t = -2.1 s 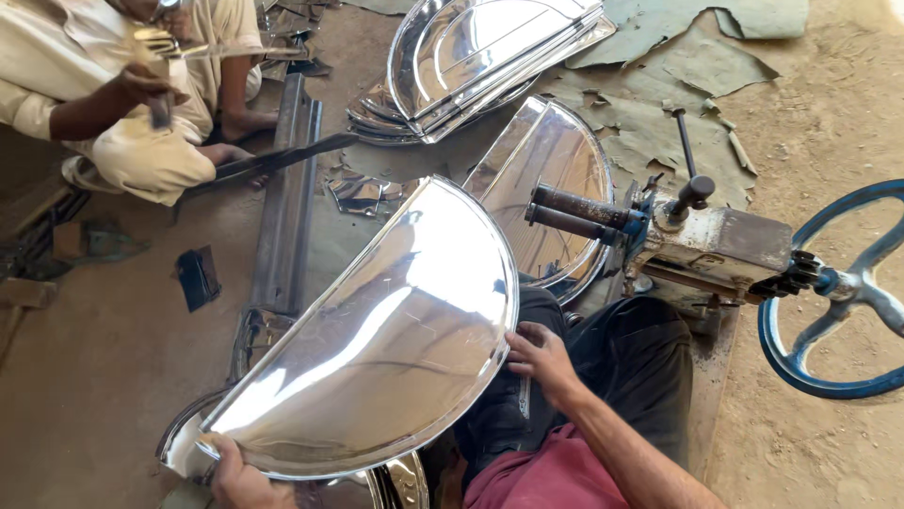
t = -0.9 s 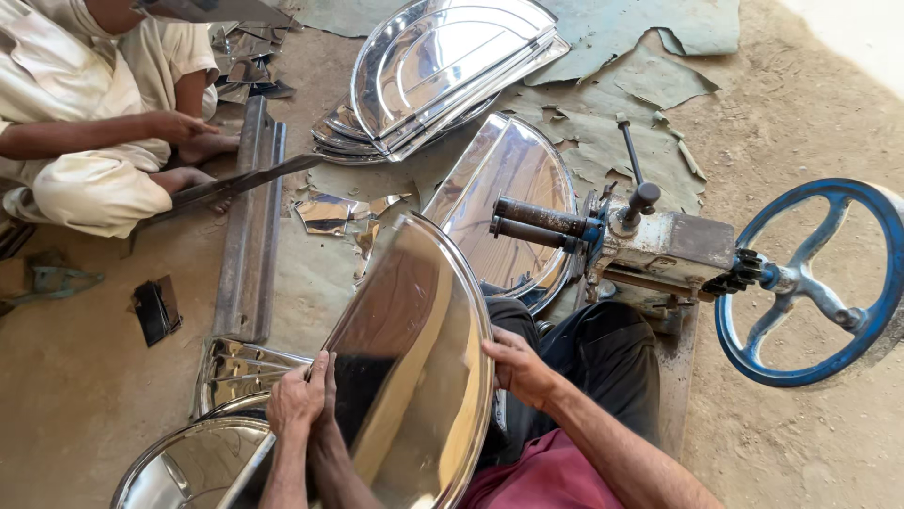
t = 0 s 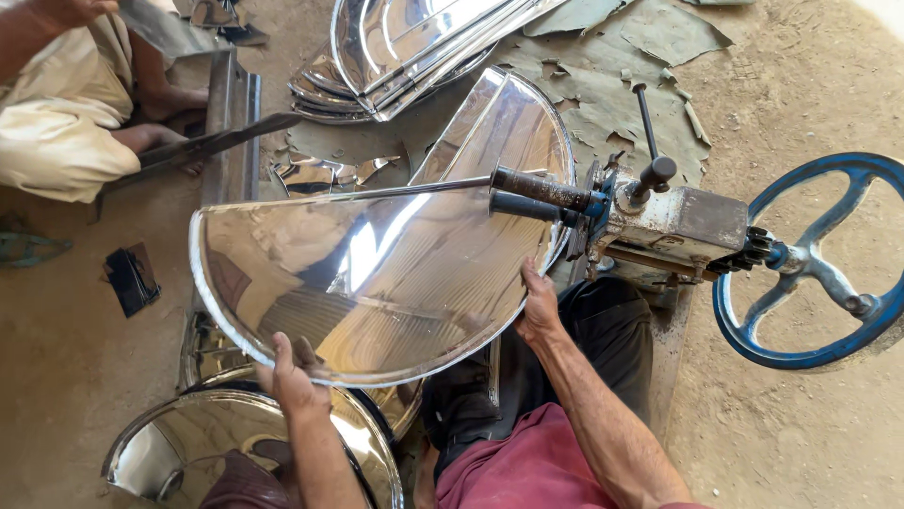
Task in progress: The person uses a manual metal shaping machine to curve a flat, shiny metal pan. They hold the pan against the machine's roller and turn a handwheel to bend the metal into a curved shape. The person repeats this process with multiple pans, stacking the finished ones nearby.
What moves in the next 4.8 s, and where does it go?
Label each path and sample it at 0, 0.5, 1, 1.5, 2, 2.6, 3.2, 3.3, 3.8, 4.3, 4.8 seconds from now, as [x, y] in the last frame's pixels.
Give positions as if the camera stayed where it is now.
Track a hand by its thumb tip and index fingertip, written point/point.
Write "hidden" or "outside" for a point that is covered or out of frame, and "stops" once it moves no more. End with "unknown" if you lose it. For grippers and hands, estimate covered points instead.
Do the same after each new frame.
shiny semicircular metal pan: [379, 280] [384, 249] [392, 241] [388, 237] [383, 232] [386, 233] [379, 233] [377, 233] [383, 230] [384, 232] [384, 237]
dark metal screw lever: [647, 124] [647, 124] [673, 138] [683, 174] [693, 211] [661, 137] [697, 200] [698, 201] [683, 165] [670, 134] [675, 193]
left hand: [277, 334]/[247, 342] [311, 302]/[263, 301] [308, 291]/[263, 289] [315, 289]/[267, 285] [314, 283]/[266, 282] [310, 280]/[259, 273] [315, 288]/[267, 282] [313, 285]/[264, 278] [315, 284]/[266, 279] [316, 286]/[268, 284] [310, 290]/[268, 288]
right hand: [529, 254]/[510, 253] [519, 294]/[507, 303] [684, 109]/[664, 133] [622, 172]/[614, 188] [701, 249]/[720, 245] [643, 118]/[652, 124] [688, 230]/[705, 180] [695, 242]/[709, 188] [556, 166]/[561, 152] [656, 113]/[671, 101] [623, 194]/[678, 137]

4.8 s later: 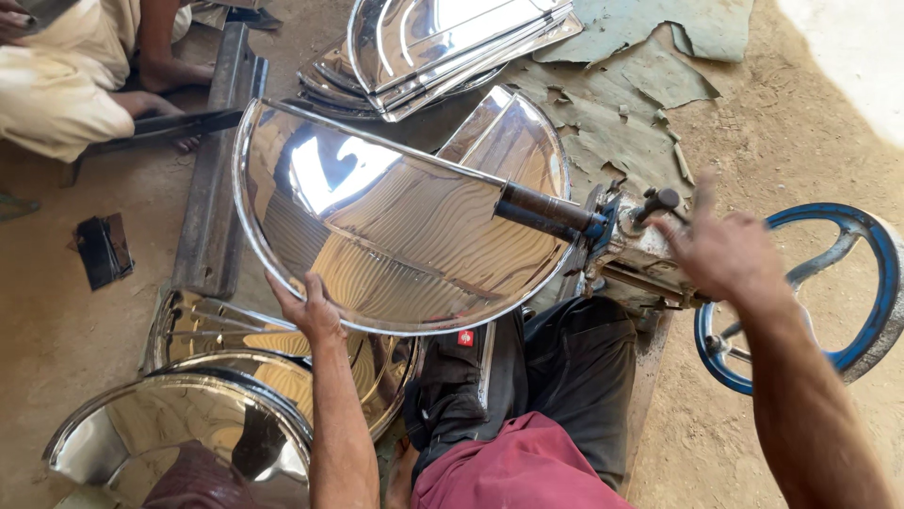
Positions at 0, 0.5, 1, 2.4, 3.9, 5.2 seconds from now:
shiny semicircular metal pan: [391, 232] [377, 230] [371, 225] [391, 229] [389, 234] [396, 243]
dark metal screw lever: [684, 218] [680, 220] hidden [668, 164] [705, 231] [688, 249]
left hand: [312, 276]/[268, 270] [278, 268]/[278, 263] [259, 258]/[258, 248] [316, 266]/[260, 254] [326, 281]/[269, 271] [285, 286]/[305, 288]
right hand: [640, 213]/[691, 167] [672, 229]/[690, 173] [674, 196]/[697, 165] [668, 141]/[668, 157] [747, 241]/[751, 282] [883, 249]/[888, 267]

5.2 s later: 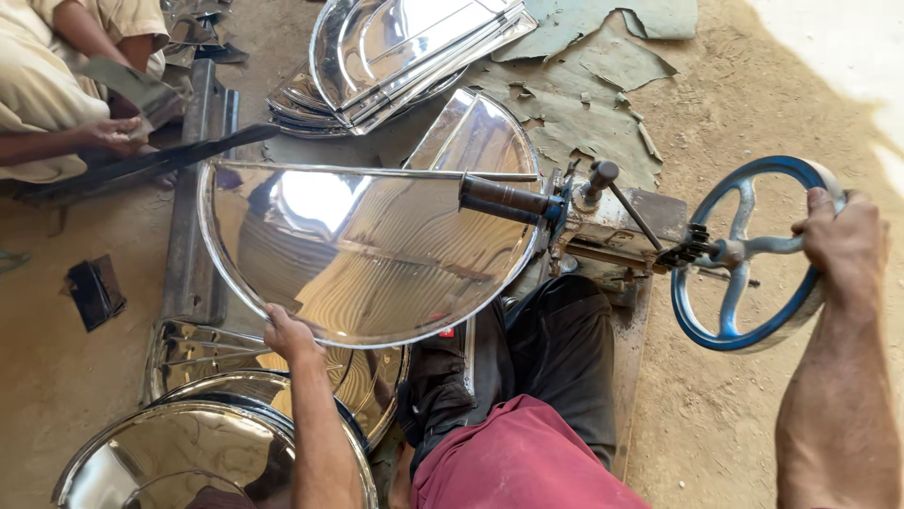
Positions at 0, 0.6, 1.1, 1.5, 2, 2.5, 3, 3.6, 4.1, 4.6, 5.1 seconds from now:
shiny semicircular metal pan: [367, 247] [376, 250] [369, 256] [373, 253] [376, 250] [391, 251] [394, 245] [400, 242] [407, 236] [425, 219] [431, 225]
dark metal screw lever: [636, 216] [636, 216] [623, 207] [619, 223] stops
left hand: [262, 300]/[284, 300] [287, 317]/[298, 315] [291, 325]/[311, 320] [268, 315]/[289, 312] [264, 304]/[285, 302] [299, 327]/[317, 323] [310, 327]/[336, 332] [267, 303]/[290, 312] [298, 321]/[324, 329] [340, 296]/[327, 314] [309, 256]/[300, 274]
right hand: [815, 193]/[824, 210] [765, 194]/[766, 178] [629, 209]/[617, 218] [747, 169]/[758, 175] [827, 217]/[838, 228] [835, 213]/[866, 222] [795, 283]/[818, 279] [802, 192]/[841, 191] [782, 313]/[798, 308] [831, 194]/[885, 180] [810, 194]/[830, 198]

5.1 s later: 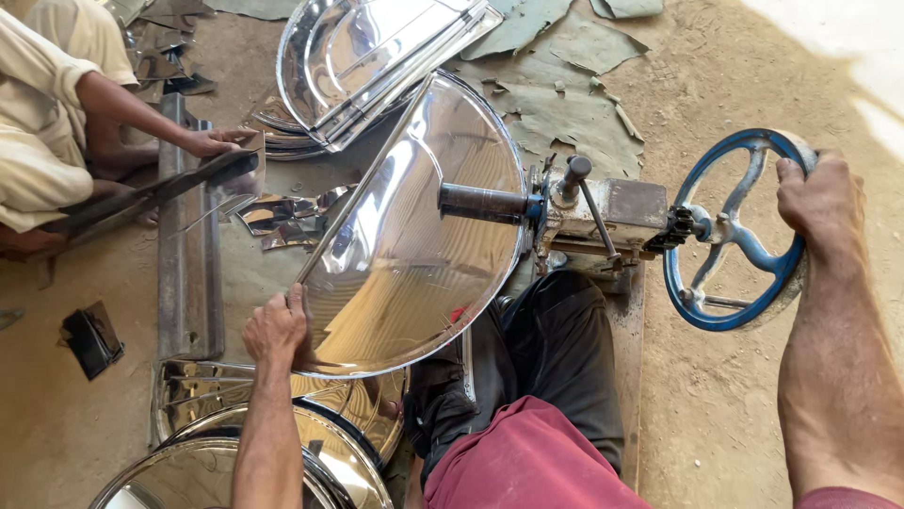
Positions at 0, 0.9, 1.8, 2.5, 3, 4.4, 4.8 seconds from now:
shiny semicircular metal pan: [415, 238] [414, 228] [425, 217] [430, 211] [430, 213] [435, 194] [426, 190]
left hand: [295, 284]/[289, 303] [303, 290]/[300, 299] [316, 298]/[309, 318] [359, 312]/[359, 333] [364, 311]/[373, 338] [392, 286]/[405, 299] [421, 285]/[439, 300]
right hand: [786, 169]/[807, 171] [801, 212]/[847, 205] [811, 203]/[861, 196] [745, 300]/[771, 300] [790, 159]/[814, 149] [762, 291]/[794, 294] [786, 163]/[821, 160]

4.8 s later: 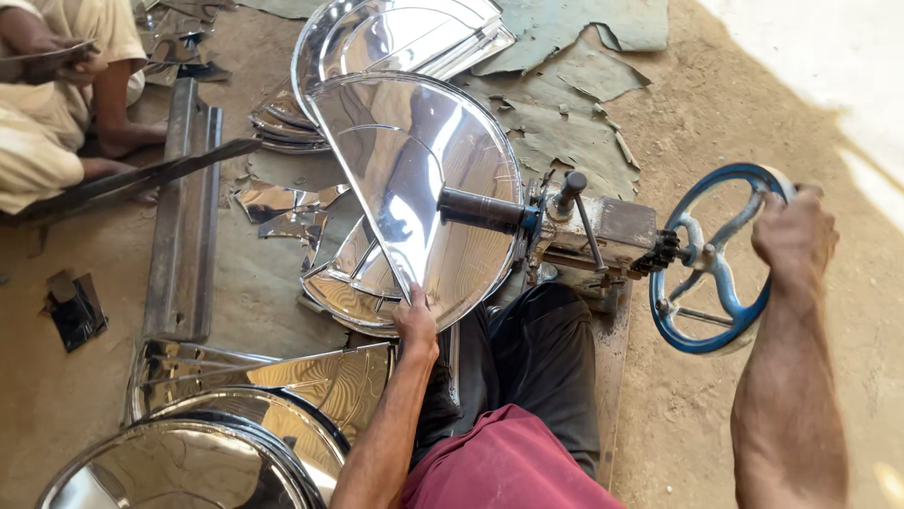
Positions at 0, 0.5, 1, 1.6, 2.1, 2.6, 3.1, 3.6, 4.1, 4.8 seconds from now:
shiny semicircular metal pan: [427, 191] [415, 170] [420, 180] [405, 150] [401, 144] [399, 133] [391, 127] [376, 130] [367, 119] [357, 129]
dark metal screw lever: [589, 233] [589, 233] [589, 233] [589, 233] [589, 233] [589, 233] [589, 233] [589, 233] [612, 179] [563, 145]
left hand: [413, 282]/[430, 299] [428, 264]/[444, 269] [373, 185]/[383, 188] [369, 173]/[386, 185] [371, 180]/[385, 187] [371, 168]/[386, 176] [371, 166]/[385, 179] [364, 173]/[373, 186] [367, 166]/[382, 184] [370, 167]/[384, 186]
right hand: [766, 195]/[798, 196] [733, 301]/[762, 308] [756, 186]/[764, 197] [716, 316]/[729, 331] [761, 189]/[777, 198] [724, 309]/[744, 325] [771, 222]/[789, 232] [636, 254]/[694, 233] [633, 133]/[641, 170] [527, 139]/[575, 92]

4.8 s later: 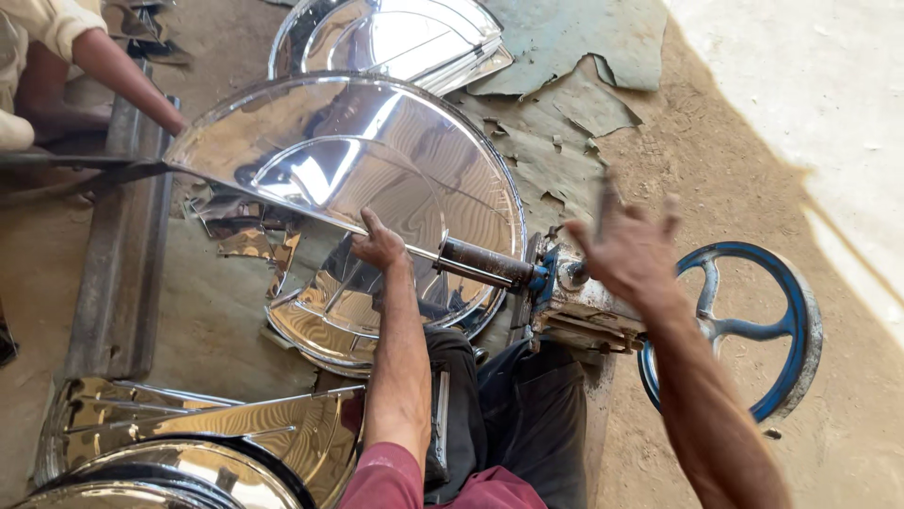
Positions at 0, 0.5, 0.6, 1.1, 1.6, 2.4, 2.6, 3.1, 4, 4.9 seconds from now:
shiny semicircular metal pan: [356, 170] [328, 177] [296, 208] outside outside outside stops
shiny semicircular metal pan: [420, 290] [420, 290] [420, 290] [420, 290] [420, 290] [425, 244] [428, 240] [358, 360] [307, 448] [337, 327]
dark metal screw lever: [600, 229] [610, 219] [590, 206] stops
left hand: [363, 206]/[375, 224] [344, 219]/[356, 234] [307, 247]/[320, 269] outside unknown
right hand: [566, 223]/[618, 171] [566, 233]/[623, 186] [545, 229]/[602, 181] [549, 237]/[601, 203] [565, 234]/[597, 216] [570, 228]/[598, 202] [572, 229]/[601, 203] [560, 272]/[591, 246] [467, 345]/[459, 354] [473, 384]/[467, 383]

